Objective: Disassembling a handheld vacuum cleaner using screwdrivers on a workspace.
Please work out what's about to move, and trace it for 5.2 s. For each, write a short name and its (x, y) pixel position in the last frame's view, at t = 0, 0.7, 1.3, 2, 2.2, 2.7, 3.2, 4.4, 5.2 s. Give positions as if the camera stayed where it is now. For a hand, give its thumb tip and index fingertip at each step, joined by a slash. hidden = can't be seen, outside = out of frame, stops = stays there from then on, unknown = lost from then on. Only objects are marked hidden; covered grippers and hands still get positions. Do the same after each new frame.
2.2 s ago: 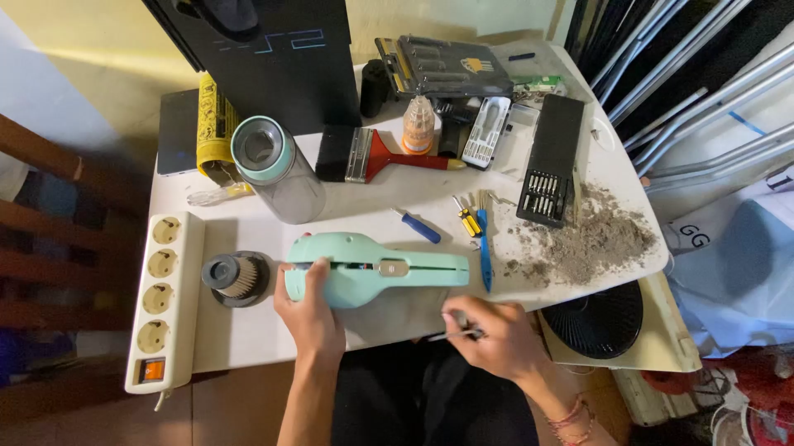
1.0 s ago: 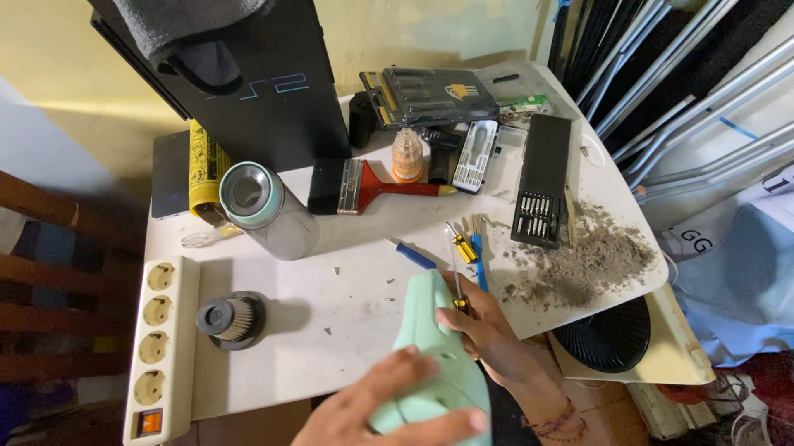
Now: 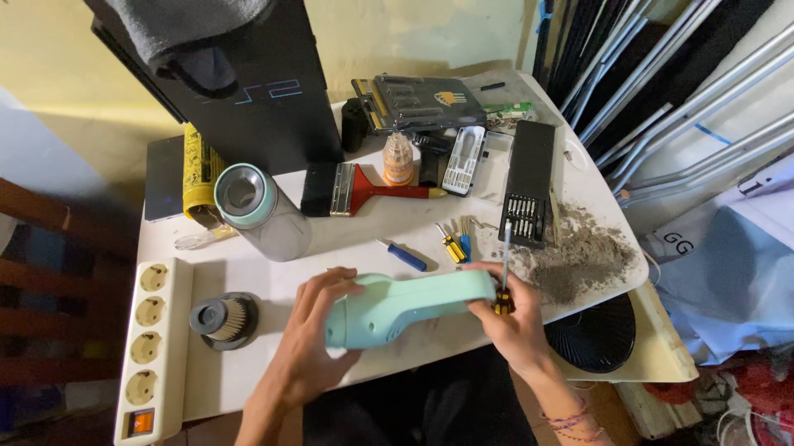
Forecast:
mint green handheld vacuum body: (399, 306) (384, 307) (394, 302) (395, 310) (399, 310) (399, 310) (401, 319) (397, 327) (397, 329)
long yellow and black screwdriver: (504, 291) (476, 330) (442, 334) (452, 310) (450, 271) (428, 259) (427, 261) (428, 269) (429, 272)
left hand: (362, 351)/(360, 285) (384, 338)/(374, 346) (399, 315)/(413, 335) (416, 332)/(408, 335) (421, 335)/(387, 327) (377, 340)/(369, 237) (406, 336)/(377, 244) (383, 349)/(371, 255) (379, 345)/(375, 253)
right hand: (467, 299)/(466, 274) (439, 344)/(442, 331) (419, 341)/(417, 348) (426, 316)/(428, 315) (411, 284)/(433, 235) (408, 290)/(393, 233) (430, 314)/(397, 236) (419, 332)/(406, 252) (414, 337)/(405, 250)

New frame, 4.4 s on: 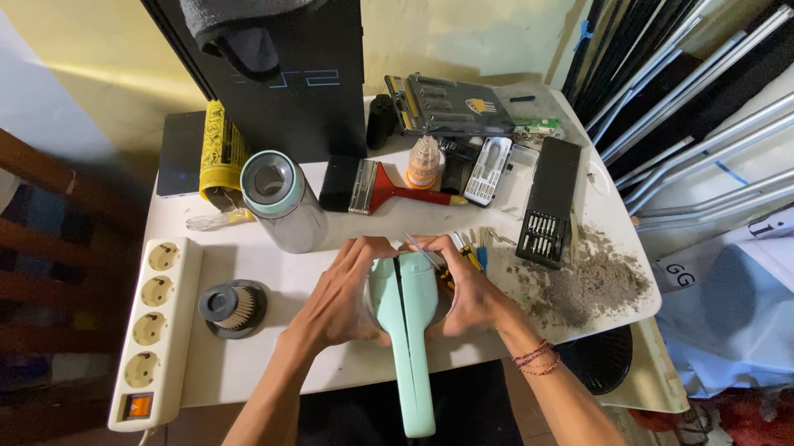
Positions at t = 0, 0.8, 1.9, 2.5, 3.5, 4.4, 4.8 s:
mint green handheld vacuum body: (407, 328) (407, 331) (414, 328) (419, 324) (419, 318) stops
long yellow and black screwdriver: (443, 273) (443, 276) (492, 307) (500, 330) (500, 290) (485, 284) (483, 285)
left hand: (391, 350)/(387, 254) (389, 345)/(392, 252) (396, 339)/(389, 246) (402, 338)/(390, 244) (406, 328)/(393, 241) (408, 331)/(399, 242) (415, 333)/(401, 244)
right hand: (427, 336)/(422, 253) (423, 340)/(420, 251) (459, 328)/(446, 273) (484, 347)/(465, 324) (458, 330)/(472, 325) (453, 332)/(467, 331) (455, 337)/(466, 342)

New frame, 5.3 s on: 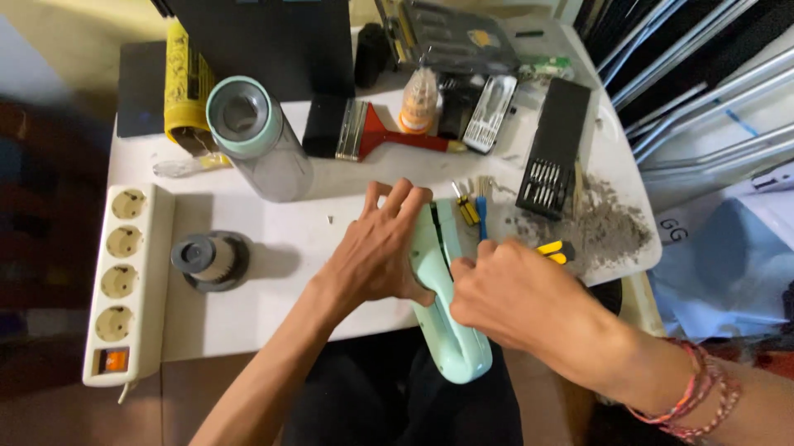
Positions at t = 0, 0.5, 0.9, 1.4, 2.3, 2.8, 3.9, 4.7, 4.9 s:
mint green handheld vacuum body: (443, 282) (442, 284) (440, 282) (442, 279) (445, 271) (446, 267) (414, 220) (410, 216) (412, 213)
long yellow and black screwdriver: (536, 255) (552, 241) (580, 243) (569, 260) (530, 243) (544, 253) (518, 215) (502, 215) (518, 227)
left hand: (423, 298)/(425, 201) (417, 296)/(428, 200) (417, 298)/(426, 202) (427, 302)/(427, 203) (440, 305)/(415, 202) (441, 256)/(414, 208) (383, 201)/(360, 188) (381, 201)/(358, 194) (384, 203)/(358, 197)
right hand: (490, 295)/(504, 294) (490, 287)/(508, 288) (508, 284)/(506, 278) (500, 291)/(514, 284) (495, 263)/(506, 227) (497, 265)/(526, 239) (494, 229)/(497, 208) (487, 223)/(488, 211) (502, 245)/(497, 226)

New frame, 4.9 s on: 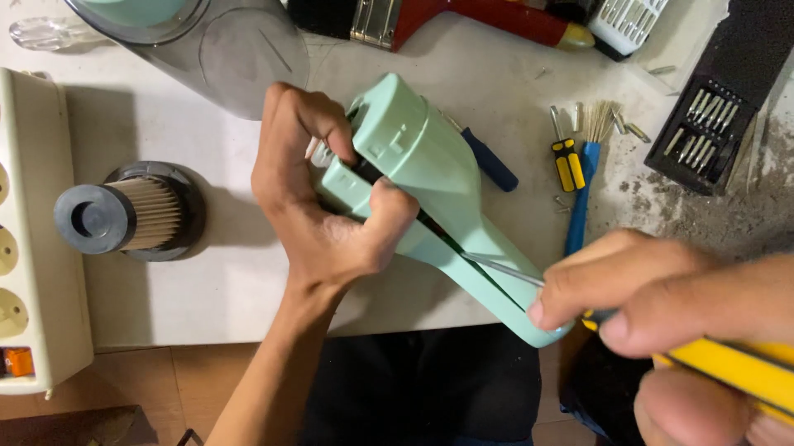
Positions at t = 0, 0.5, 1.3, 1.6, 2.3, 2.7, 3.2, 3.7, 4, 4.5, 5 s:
mint green handheld vacuum body: (437, 208) (439, 201) (438, 190) (431, 187) (427, 197) (428, 195) (426, 199) (423, 203) (421, 203) (417, 197) (420, 195)
long yellow and black screwdriver: (689, 349) (638, 348) (621, 361) (603, 404) outside outside (706, 381) outside (692, 421) outside outside
left hand: (387, 184)/(340, 169) (387, 198)/(336, 192) (365, 193)/(320, 189) (358, 189)/(313, 181) (341, 201)/(301, 207) (348, 196)/(308, 196) (351, 206)/(309, 195) (347, 207)/(304, 204) (345, 211)/(303, 207) (341, 208)/(296, 210) (339, 206)/(296, 215)
right hand: (638, 378)/(624, 314) (643, 405)/(639, 378) (600, 422)/(659, 410) (568, 407)/(623, 421) outside/(521, 411) (554, 415)/(551, 376) (646, 263)/(598, 315) (537, 400)/(521, 389) (660, 330)/(583, 353) (659, 373)/(566, 359) (544, 408)/(512, 377)

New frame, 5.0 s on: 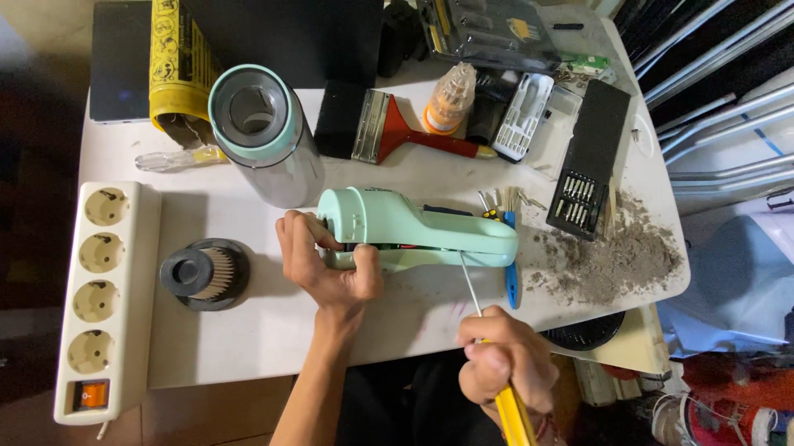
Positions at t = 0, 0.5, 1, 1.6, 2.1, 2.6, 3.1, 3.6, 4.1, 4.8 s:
mint green handheld vacuum body: (409, 234) (412, 239) (407, 256) (407, 260) (420, 255) (434, 265) (431, 274) (430, 262) (420, 254) (428, 239)
long yellow and black screwdriver: (501, 384) (541, 389) (514, 326) (495, 346) (522, 363) (530, 379) (529, 417) (520, 333) (500, 326) (506, 326)
left hand: (355, 244)/(327, 250) (359, 250)/(331, 248) (356, 253)/(330, 240) (359, 269)/(334, 229) (348, 215)/(351, 212) (384, 231)/(339, 187) (396, 240)/(354, 194) (422, 268)/(359, 192) (404, 264)/(385, 206) (413, 264)/(379, 200)
right hand: (498, 342)/(481, 344) (529, 332)/(506, 354) (465, 286)/(489, 272) (434, 316)/(459, 293) (452, 319)/(472, 302) (454, 329)/(473, 313) (445, 361)/(473, 334) (484, 307)/(478, 309) (496, 289)/(474, 286) (436, 289)/(469, 230)

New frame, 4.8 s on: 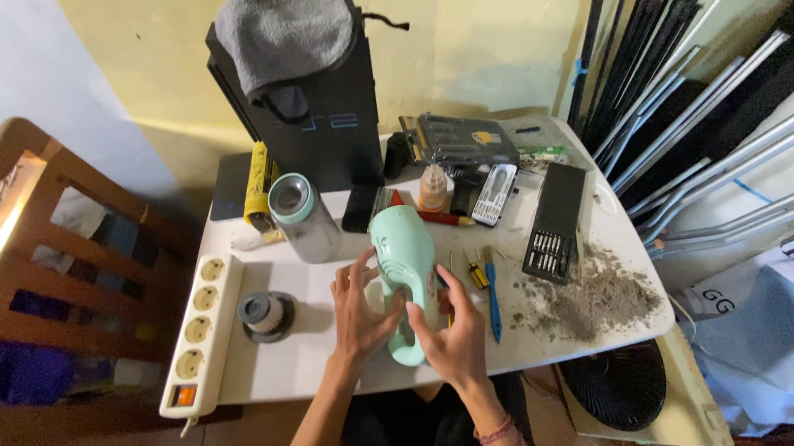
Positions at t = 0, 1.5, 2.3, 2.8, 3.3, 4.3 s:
mint green handheld vacuum body: (407, 275) (454, 276) (455, 279) (449, 283) (451, 286) (451, 277)
left hand: (402, 297)/(372, 250) (429, 313)/(423, 281) (432, 316)/(434, 296) (429, 326)/(430, 310) (424, 333)/(434, 307) (428, 318)/(430, 283)
right hand: (410, 308)/(437, 268) (497, 292)/(474, 284) (495, 291)/(453, 296) (489, 296)/(450, 304) (496, 294)/(449, 304) (487, 297)/(444, 306)

